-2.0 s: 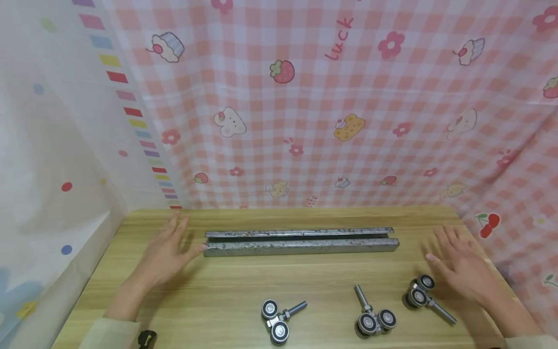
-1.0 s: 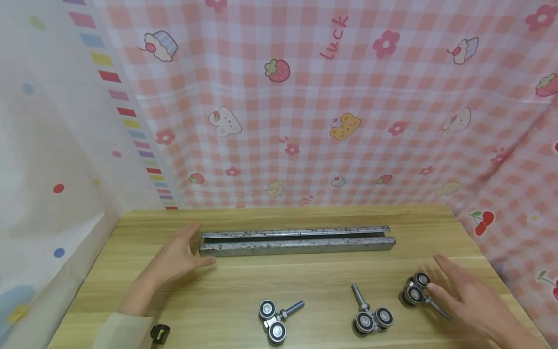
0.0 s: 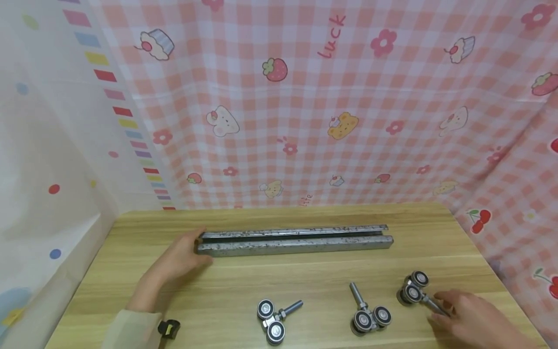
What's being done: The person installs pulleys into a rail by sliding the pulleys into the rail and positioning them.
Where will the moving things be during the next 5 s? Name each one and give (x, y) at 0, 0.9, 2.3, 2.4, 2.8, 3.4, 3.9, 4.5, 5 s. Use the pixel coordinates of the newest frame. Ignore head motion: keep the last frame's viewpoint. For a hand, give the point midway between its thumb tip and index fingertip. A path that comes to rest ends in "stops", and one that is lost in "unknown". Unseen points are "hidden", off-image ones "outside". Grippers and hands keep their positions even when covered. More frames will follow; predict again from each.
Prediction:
metal four-wheel pulley with bolt: (417, 291) (417, 290) (412, 285) (411, 284) (403, 279) (396, 278) (394, 278) (394, 277) (398, 272)
right hand: (420, 304) (427, 310) (430, 296) (429, 295) (421, 283) (403, 268) (397, 263) (399, 263) (401, 258)

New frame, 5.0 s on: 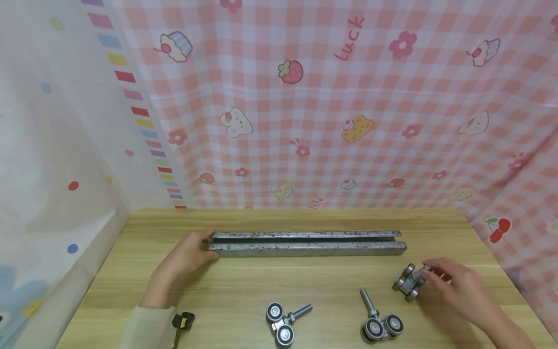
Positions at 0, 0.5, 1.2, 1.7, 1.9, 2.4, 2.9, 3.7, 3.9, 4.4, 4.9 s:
metal four-wheel pulley with bolt: (411, 280) (414, 275) (420, 267) (424, 261) (425, 258) (430, 252) (434, 246) (436, 242) (435, 242) (433, 243) (428, 244)
right hand: (415, 265) (419, 260) (424, 252) (429, 244) (430, 242) (432, 234) (435, 229) (438, 225) (437, 226) (435, 227) (428, 228)

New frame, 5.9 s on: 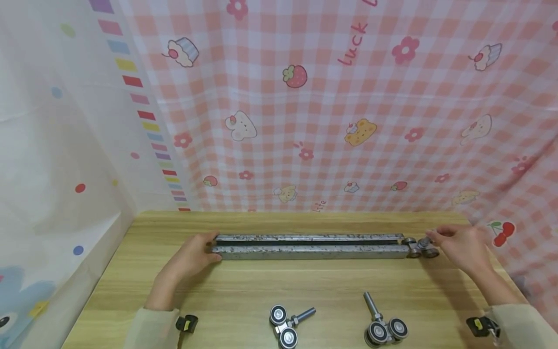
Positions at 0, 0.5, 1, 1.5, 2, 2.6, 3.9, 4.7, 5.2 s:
metal four-wheel pulley with bolt: (422, 247) (420, 247) (416, 246) (410, 245) (403, 245) (396, 244) (377, 243) (364, 243) (356, 242)
right hand: (421, 231) (417, 230) (414, 230) (408, 229) (401, 228) (391, 230) (373, 229) (362, 230) (355, 230)

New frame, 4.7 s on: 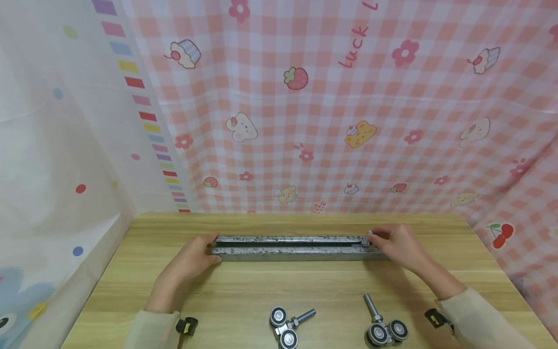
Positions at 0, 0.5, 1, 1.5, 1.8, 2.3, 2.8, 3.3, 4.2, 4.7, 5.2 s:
metal four-wheel pulley with bolt: (364, 244) (356, 243) (350, 244) (344, 243) (340, 242) (334, 243) (327, 243) (322, 243) (313, 244) stops
right hand: (362, 231) (355, 232) (348, 232) (341, 232) (337, 232) (331, 232) (324, 232) (319, 232) (311, 232) stops

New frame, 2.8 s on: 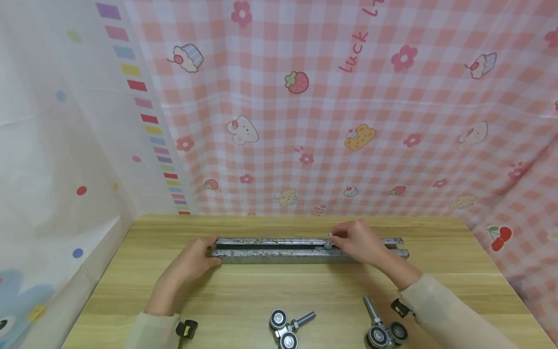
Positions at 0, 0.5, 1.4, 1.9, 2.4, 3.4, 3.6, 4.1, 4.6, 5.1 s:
metal four-wheel pulley with bolt: (327, 245) (322, 246) (313, 246) (311, 246) (310, 246) (308, 246) stops
right hand: (324, 235) (319, 235) (311, 234) (309, 235) (308, 235) (306, 235) stops

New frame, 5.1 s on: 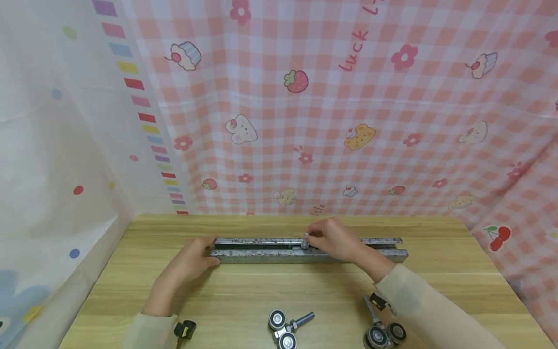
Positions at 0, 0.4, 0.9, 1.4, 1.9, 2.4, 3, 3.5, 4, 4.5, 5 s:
metal four-wheel pulley with bolt: (303, 245) (298, 246) (291, 246) (285, 246) (277, 246) (269, 247) (264, 246) (260, 246) stops
right hand: (302, 236) (296, 236) (290, 236) (282, 236) (275, 236) (267, 237) (261, 236) (257, 236) (254, 235) (266, 224) (305, 219)

